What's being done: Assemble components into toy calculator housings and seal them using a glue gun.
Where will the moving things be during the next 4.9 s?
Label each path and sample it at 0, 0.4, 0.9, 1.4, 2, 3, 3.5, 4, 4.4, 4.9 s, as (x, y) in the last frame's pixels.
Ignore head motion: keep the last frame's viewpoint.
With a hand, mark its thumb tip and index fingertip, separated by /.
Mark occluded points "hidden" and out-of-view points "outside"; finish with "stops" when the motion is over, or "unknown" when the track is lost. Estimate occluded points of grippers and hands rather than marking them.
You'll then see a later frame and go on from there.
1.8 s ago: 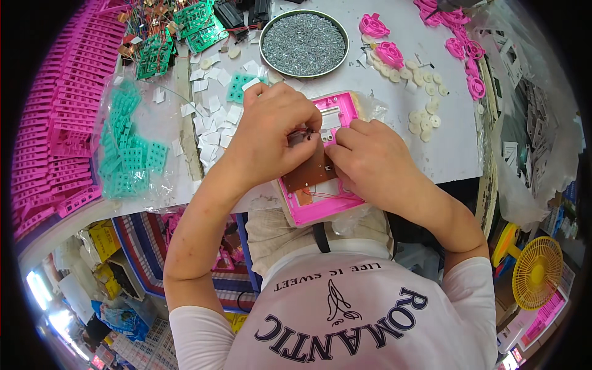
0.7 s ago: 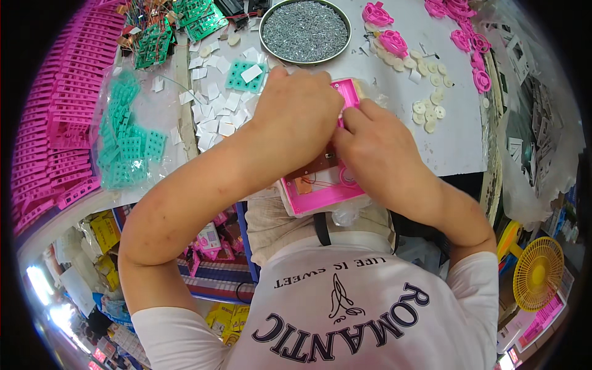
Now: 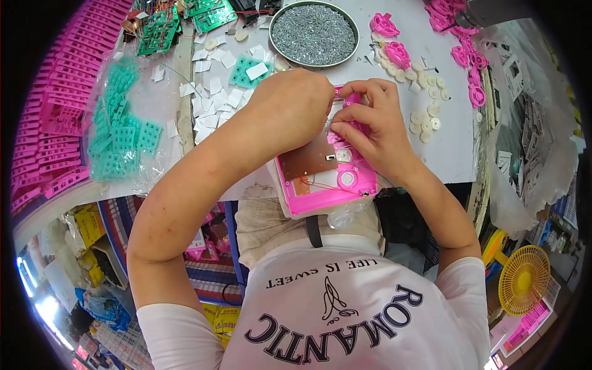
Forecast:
small black switch on wires: hidden hidden hidden (291, 89) (315, 104) (315, 127) (308, 130) (310, 137) (315, 133) (298, 116)
left hand: (317, 112)/(314, 109) (318, 114)/(315, 111) (326, 123)/(328, 111) (282, 88)/(273, 86) (304, 115)/(302, 106) (308, 134)/(306, 130) (299, 136)/(299, 135) (302, 144)/(302, 141) (310, 144)/(308, 139) (288, 124)/(286, 115)
right hand: (338, 127)/(341, 121) (350, 155)/(347, 142) (345, 169)/(337, 132) (341, 148)/(333, 126) (322, 113)/(322, 102) (340, 159)/(322, 118) (450, 83)/(450, 68) (429, 16)/(429, 8) outside (416, 135)/(425, 104)

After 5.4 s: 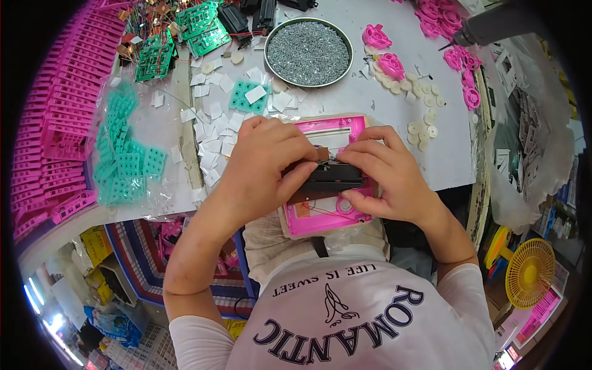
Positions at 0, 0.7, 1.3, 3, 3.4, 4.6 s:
gray electric screwdriver: (500, 22) hidden hidden hidden (443, 7) (494, 219)
left hand: (305, 165)/(307, 160) (307, 172)/(310, 166) (309, 176)/(310, 168) (319, 149)/(311, 149) (310, 59)/(298, 58) (333, 194)/(329, 184)
right hand: (350, 193)/(345, 158) (350, 189)/(334, 163) (348, 190)/(339, 172) (395, 125)/(388, 90) outside (423, 272)/(439, 200)

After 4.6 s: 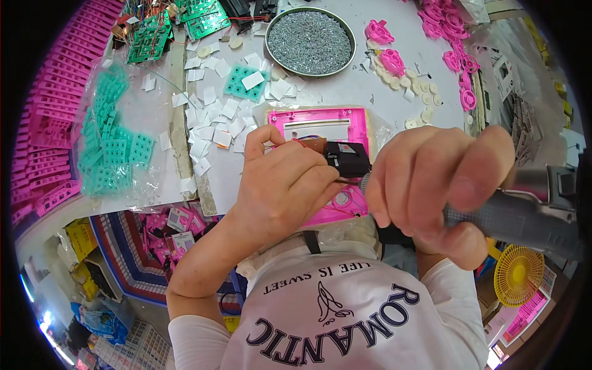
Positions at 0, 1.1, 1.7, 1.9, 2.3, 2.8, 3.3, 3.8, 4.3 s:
black plastic motor module: (338, 161) (329, 168) (336, 163) (330, 143) (328, 122) (315, 123) (320, 123) stops
gray electric screwdriver: (504, 217) (465, 203) (499, 109) (499, 109) (499, 109) (499, 109) (499, 109) (489, 3) (525, 67)
left hand: (332, 187)/(331, 176) (315, 188)/(309, 165) (315, 183)/(307, 164) (310, 177)/(289, 129) (318, 178)/(304, 128) (315, 177)/(302, 128) (300, 95)/(296, 78) (311, 49)/(301, 52) (338, 142)/(342, 138)
right hand: (448, 269)/(471, 194) (347, 201)/(367, 159) (364, 204)/(368, 64) (349, 160)/(342, 122) (341, 108)/(353, 102) (344, 136)/(341, 104) (409, 150)/(412, 120) unknown

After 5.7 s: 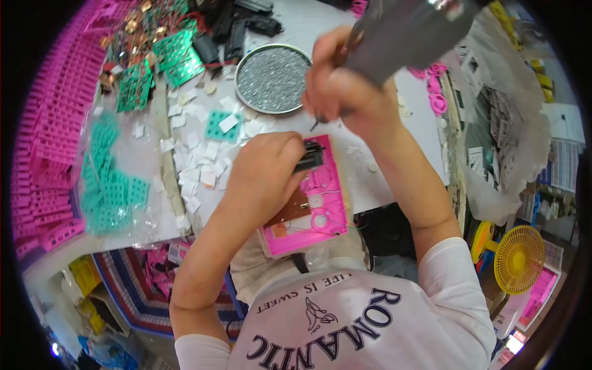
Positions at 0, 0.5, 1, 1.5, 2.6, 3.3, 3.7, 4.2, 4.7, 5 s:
pink toy housing with circuit board: (302, 197) (173, 309) hidden hidden hidden hidden hidden hidden hidden hidden
gray electric screwdriver: (398, 39) (369, 42) (346, 46) (328, 50) stops
pink plastic ring dial: hidden (418, 70) (319, 200) (317, 194) stops
empty pink toy housing: hidden hidden hidden hidden (91, 181) (215, 178) (269, 175) (282, 143) (280, 171) (278, 168)
white printed faceplate: hidden hidden hidden hidden hidden (502, 150) (439, 195) (291, 160) (259, 171) (252, 187)
left hand: (298, 173)/(298, 147) (162, 302)/(152, 277) (260, 255)/(259, 239) (309, 251)/(315, 210) (55, 206)/(54, 192) (153, 190)/(147, 157) (208, 184)/(206, 148) (190, 175)/(236, 139) (224, 187)/(184, 153) (263, 217)/(188, 168)
right hand: (329, 78)/(320, 63) (423, 63)/(423, 57) (331, 191)/(326, 182) (326, 189)/(317, 180) (445, 133)/(446, 120) (508, 142)/(511, 141) (487, 186)/(470, 163) (254, 240)/(220, 217) (307, 178)/(287, 143) (309, 185)/(289, 148)

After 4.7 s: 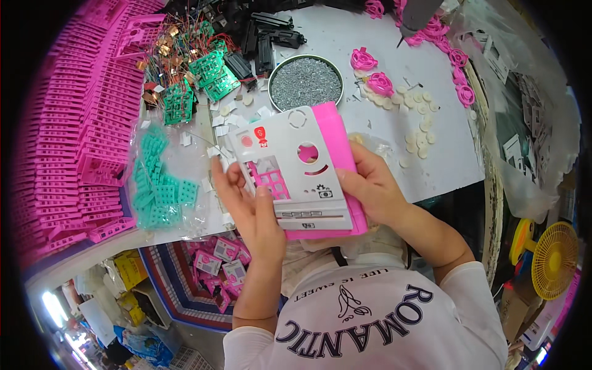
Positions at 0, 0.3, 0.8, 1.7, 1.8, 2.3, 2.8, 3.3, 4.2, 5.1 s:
empty pink toy housing: (310, 171) (305, 168) (310, 176) (313, 179) (314, 176) (290, 163) (291, 168) (286, 173) (270, 172) (260, 180)
white printed faceplate: (291, 172) (286, 186) (279, 201) (297, 201) (297, 196) (276, 179) (273, 186) (271, 189) (255, 190) (247, 202)
left hand: (262, 187)/(226, 159) (297, 212)/(229, 171) (292, 230)/(224, 186) (304, 225)/(253, 182) (302, 220)/(256, 178) (284, 202)/(227, 163) (289, 210)/(228, 169) (313, 235)/(227, 171) (311, 243)/(211, 180) (306, 253)/(204, 184)
right hand: (333, 175)/(315, 146) (333, 182)/(315, 149) (334, 171)/(312, 167) (329, 168)/(304, 165) (332, 161)/(303, 160) (325, 233)/(311, 188) (325, 245)/(298, 192) (325, 243)/(298, 195) (308, 243)/(300, 207) (308, 248)/(294, 217)

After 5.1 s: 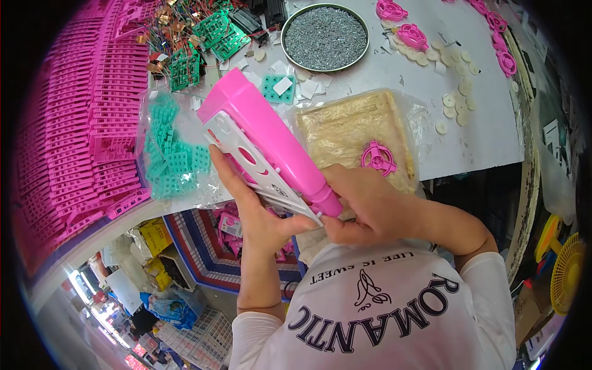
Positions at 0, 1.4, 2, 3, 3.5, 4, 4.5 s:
empty pink toy housing: (270, 143) (278, 154) (315, 121) (359, 160) (355, 153) stops
white printed faceplate: (256, 168) (275, 180) (306, 139) hidden hidden hidden hidden
small white plastic disc: hidden hidden hidden hidden hidden (447, 93) (373, 164)
left hand: (322, 229)/(212, 150) (224, 174)/(230, 148) (231, 160)/(267, 148) (312, 205)/(319, 183) (351, 215)/(356, 179) (356, 201)/(360, 171) (358, 196)/(361, 175)
right hand: (326, 221)/(309, 186) (336, 197)/(326, 159) (361, 166)/(344, 123) (412, 144)/(397, 124) (397, 170)/(386, 136) (450, 92)/(449, 90) (382, 158)/(386, 153)

